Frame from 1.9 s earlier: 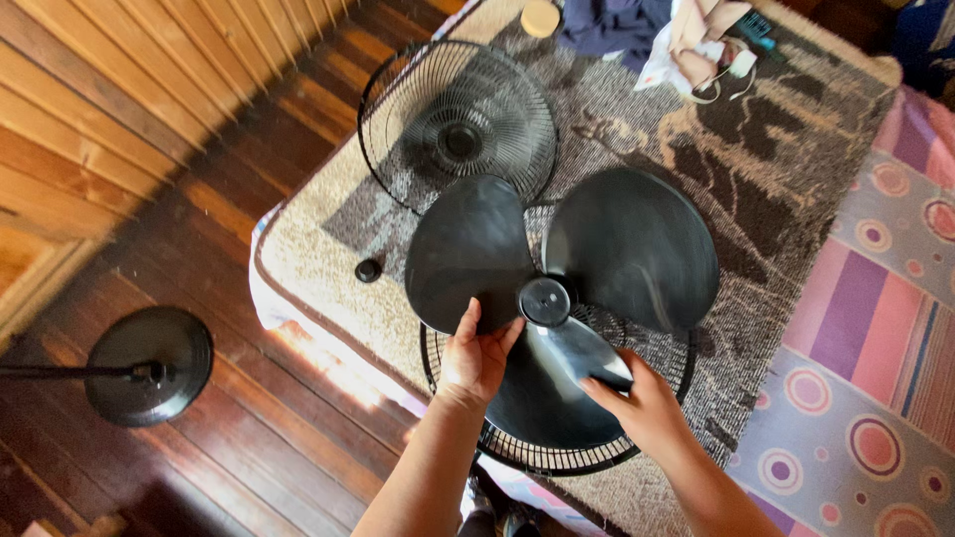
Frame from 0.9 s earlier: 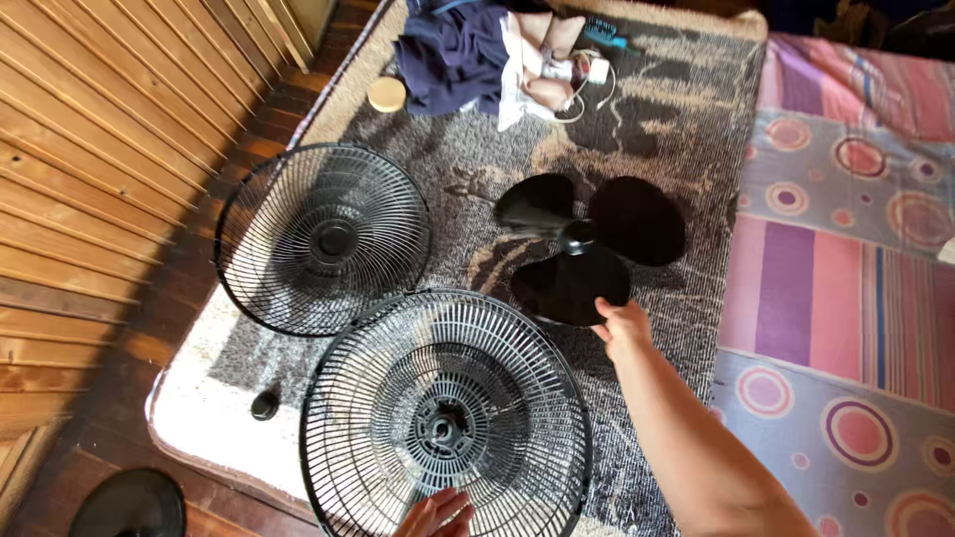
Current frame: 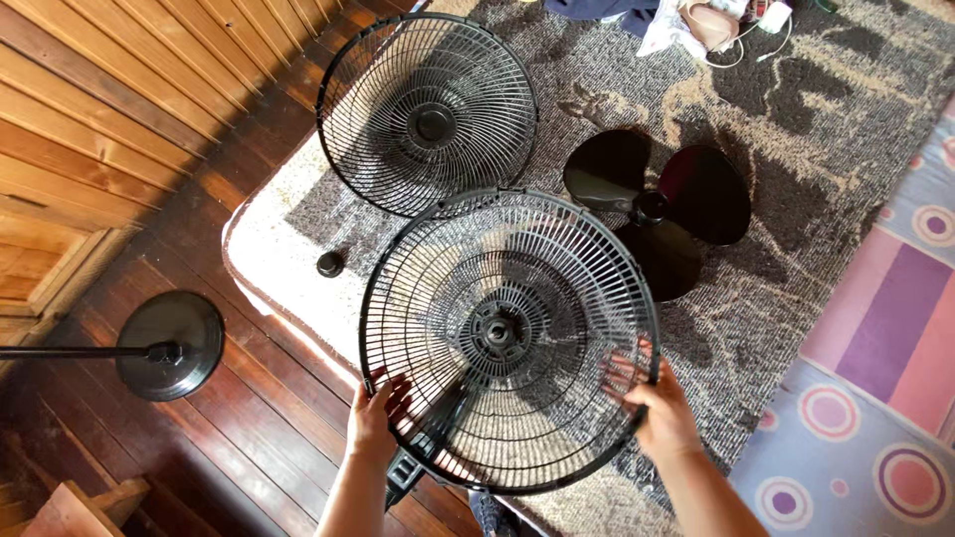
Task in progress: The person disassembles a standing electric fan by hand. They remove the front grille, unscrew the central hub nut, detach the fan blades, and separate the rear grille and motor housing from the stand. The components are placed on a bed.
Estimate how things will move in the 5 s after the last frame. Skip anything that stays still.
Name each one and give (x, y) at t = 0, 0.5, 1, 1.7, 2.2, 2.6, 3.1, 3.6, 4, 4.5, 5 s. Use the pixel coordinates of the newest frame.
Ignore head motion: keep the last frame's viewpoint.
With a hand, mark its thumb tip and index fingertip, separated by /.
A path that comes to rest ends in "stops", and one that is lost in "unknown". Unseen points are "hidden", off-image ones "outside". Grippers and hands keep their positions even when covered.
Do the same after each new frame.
black rear fan grille with motor housing: (504, 336) (553, 350) (554, 356) (568, 354) (569, 355) (565, 355) (564, 348) (566, 351) (570, 351) stops
black plastic grille retaining nut: (498, 333) (544, 348) (546, 356) (551, 356) (551, 356) (546, 356) stops
left hand: (387, 382)/(385, 368) (438, 435)/(431, 406) (454, 434)/(452, 411) (440, 420)/(459, 419) (437, 416)/(460, 416) (431, 416)/(455, 415) (431, 411)/(454, 413) (432, 409)/(453, 412) (433, 395)/(448, 404) (432, 388)/(451, 396) (434, 386)/(453, 396)
right hand: (626, 395)/(628, 350) (721, 393)/(710, 337) (706, 359)/(725, 320) (545, 380)/(549, 334) (564, 379)/(539, 339) (531, 369)/(574, 337) (538, 367)/(561, 333) (540, 374)/(553, 328) (542, 375)/(552, 344) (541, 371)/(543, 340) (543, 371)/(541, 339)

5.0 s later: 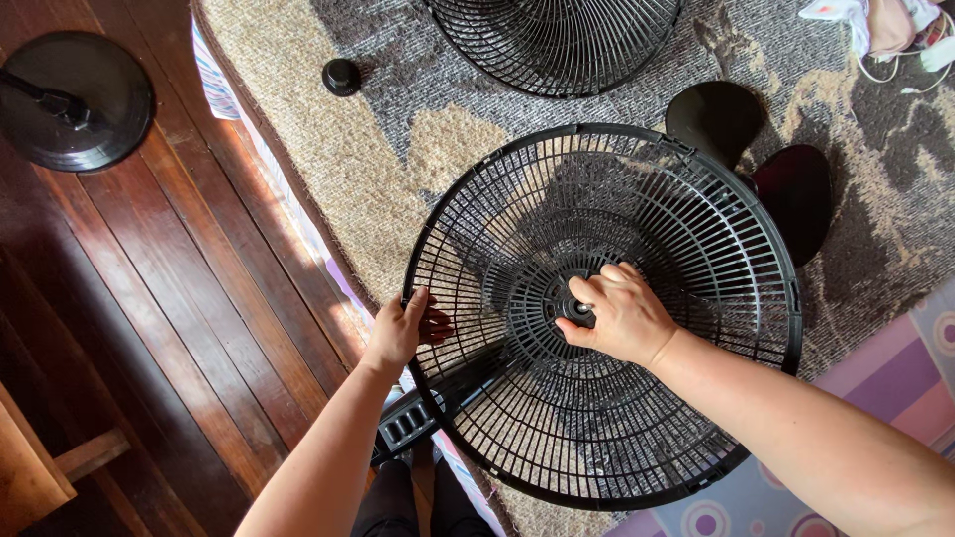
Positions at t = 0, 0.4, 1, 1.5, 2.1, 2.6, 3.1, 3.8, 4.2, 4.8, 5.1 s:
black rear fan grille with motor housing: (594, 312) (590, 313) (596, 316) (587, 309) (589, 303) (595, 295) stops
black plastic grille retaining nut: (580, 304) (579, 307) (589, 315) (583, 305) (581, 297) (586, 289) (594, 283) (589, 288) (590, 294) (589, 286) (589, 285)
left hand: (421, 287)/(433, 303) (414, 296)/(432, 307) (419, 308)/(432, 310) (420, 307)/(434, 310) (418, 312)/(436, 313) (427, 318)/(437, 317) (436, 318)/(430, 314) (427, 320)/(442, 321) (428, 308)/(443, 316) (435, 249)/(441, 268) (443, 226)/(446, 239)
right hand: (560, 323)/(573, 289) (573, 335)/(579, 282) (573, 336)/(603, 301) (561, 322)/(608, 306) (561, 311)/(606, 293) (561, 280)/(603, 320) (566, 271)/(601, 317) (559, 293)/(615, 294) (565, 302)/(612, 287) (569, 304)/(611, 279) (569, 300)/(613, 278)

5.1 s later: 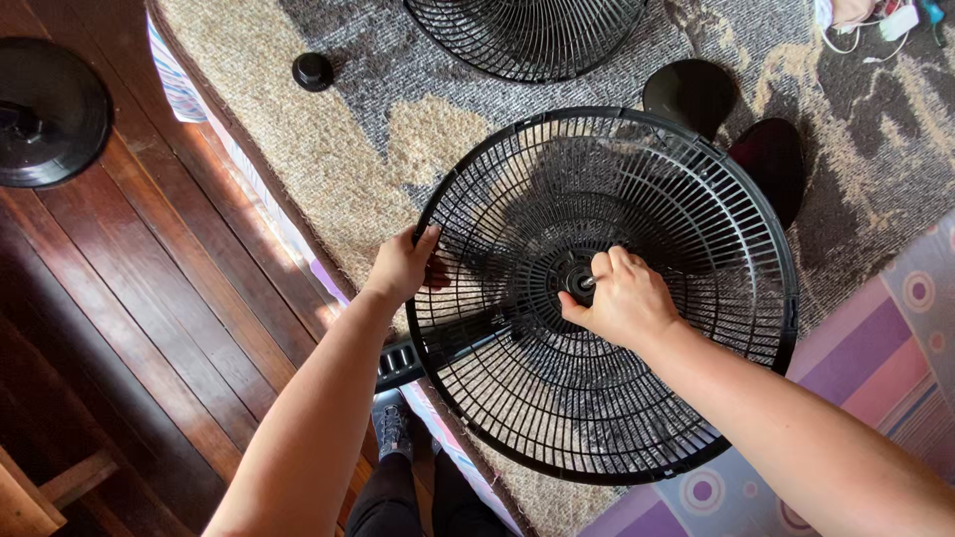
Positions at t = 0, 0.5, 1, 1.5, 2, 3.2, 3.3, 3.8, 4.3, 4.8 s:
black rear fan grille with motor housing: (595, 289) (593, 274) (600, 274) (601, 275) (601, 282) (603, 280) (604, 276) (599, 270) stops
black plastic grille retaining nut: (583, 280) (579, 267) (589, 271) (592, 273) (588, 280) (588, 271) (589, 271) (586, 263) stops
left hand: (433, 227)/(437, 240) (459, 262)/(435, 203) (569, 339)/(560, 273) (570, 342)/(558, 274) (572, 345)/(537, 262) (572, 343)/(538, 260) (569, 342)/(538, 259) stops
right hand: (563, 297)/(607, 272) (601, 312)/(636, 255) (595, 317)/(603, 266) (578, 295)/(623, 268) (563, 290)/(610, 270) (586, 298)/(604, 251) (586, 300)/(603, 259) (590, 295)/(596, 253) (595, 291)/(588, 250) (601, 286)/(586, 249)

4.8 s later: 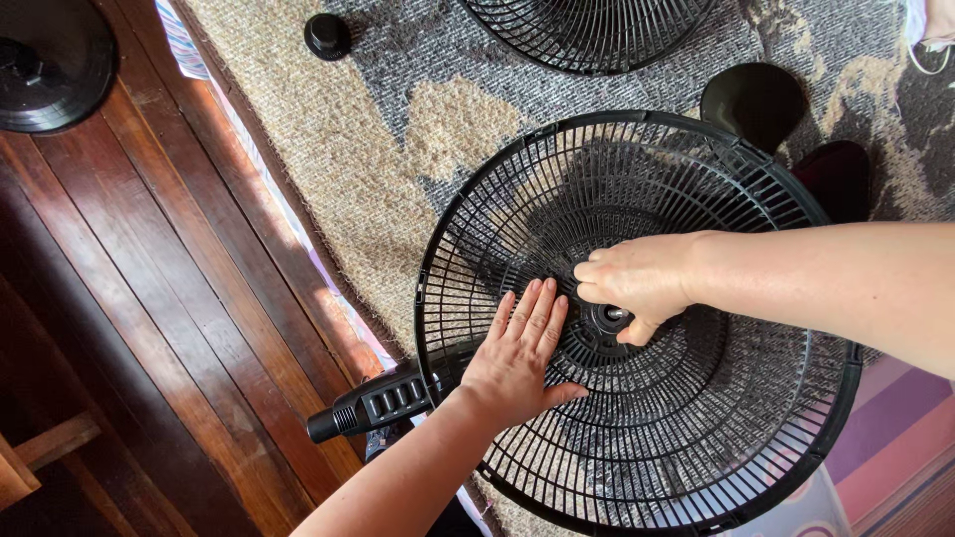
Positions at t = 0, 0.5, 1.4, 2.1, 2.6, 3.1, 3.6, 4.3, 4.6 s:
right hand: (629, 342)/(615, 299) (634, 335)/(608, 298) (644, 322)/(597, 304) (590, 345)/(645, 322) (592, 335)/(635, 310) (600, 341)/(633, 302) (613, 344)/(630, 296) (626, 339)/(622, 291) (643, 337)/(610, 301)

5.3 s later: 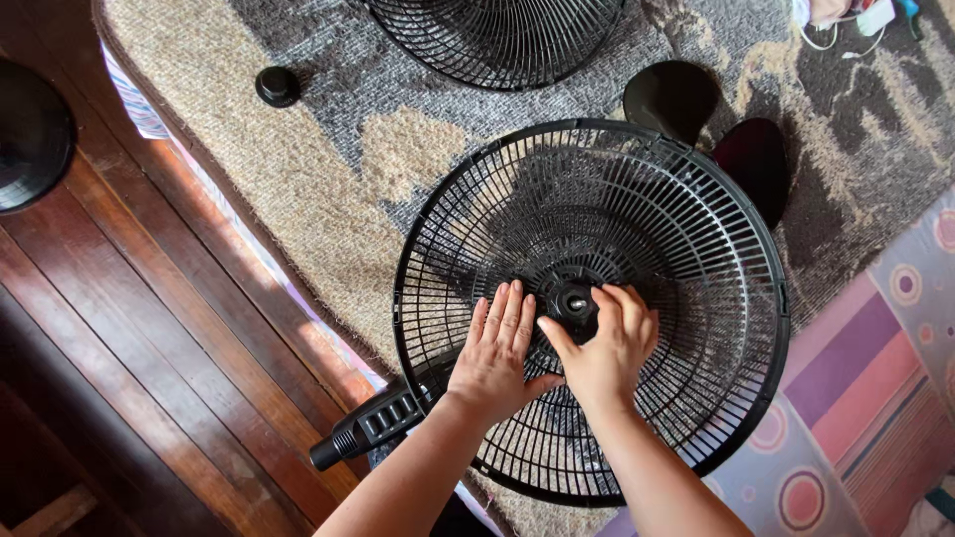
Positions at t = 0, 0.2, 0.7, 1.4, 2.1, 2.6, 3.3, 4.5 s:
right hand: (545, 326)/(596, 297) (549, 319)/(592, 286) (562, 324)/(592, 289) (566, 331)/(605, 304) (573, 331)/(596, 297) (595, 333)/(593, 293) (621, 314)/(602, 255) (573, 316)/(602, 288)

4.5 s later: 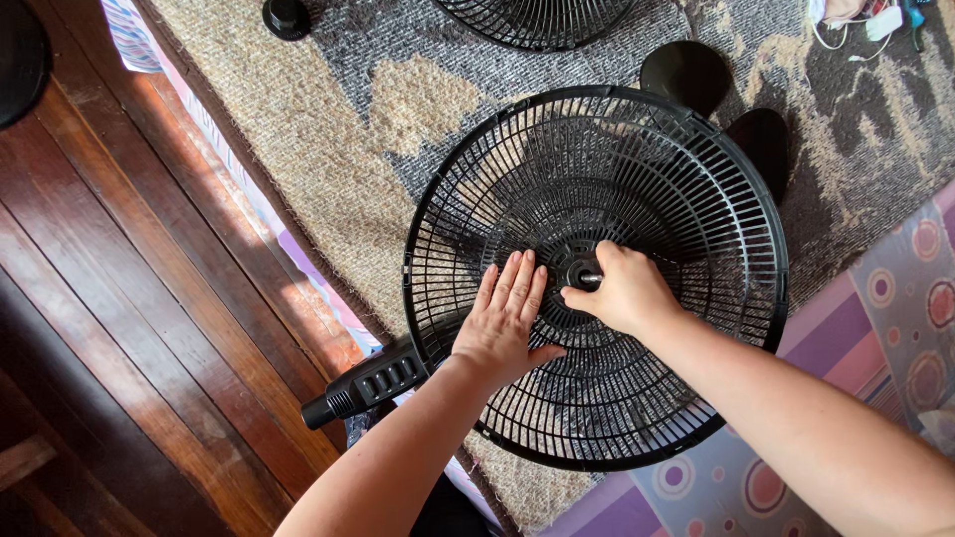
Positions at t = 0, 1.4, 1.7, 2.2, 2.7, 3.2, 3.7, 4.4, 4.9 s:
right hand: (568, 295)/(600, 271) (605, 294)/(579, 268) (607, 264)/(575, 258) (555, 284)/(613, 270) (573, 297)/(603, 267) (610, 280)/(577, 264) (554, 282)/(606, 264) (608, 297)/(579, 253) (556, 288)/(602, 278)

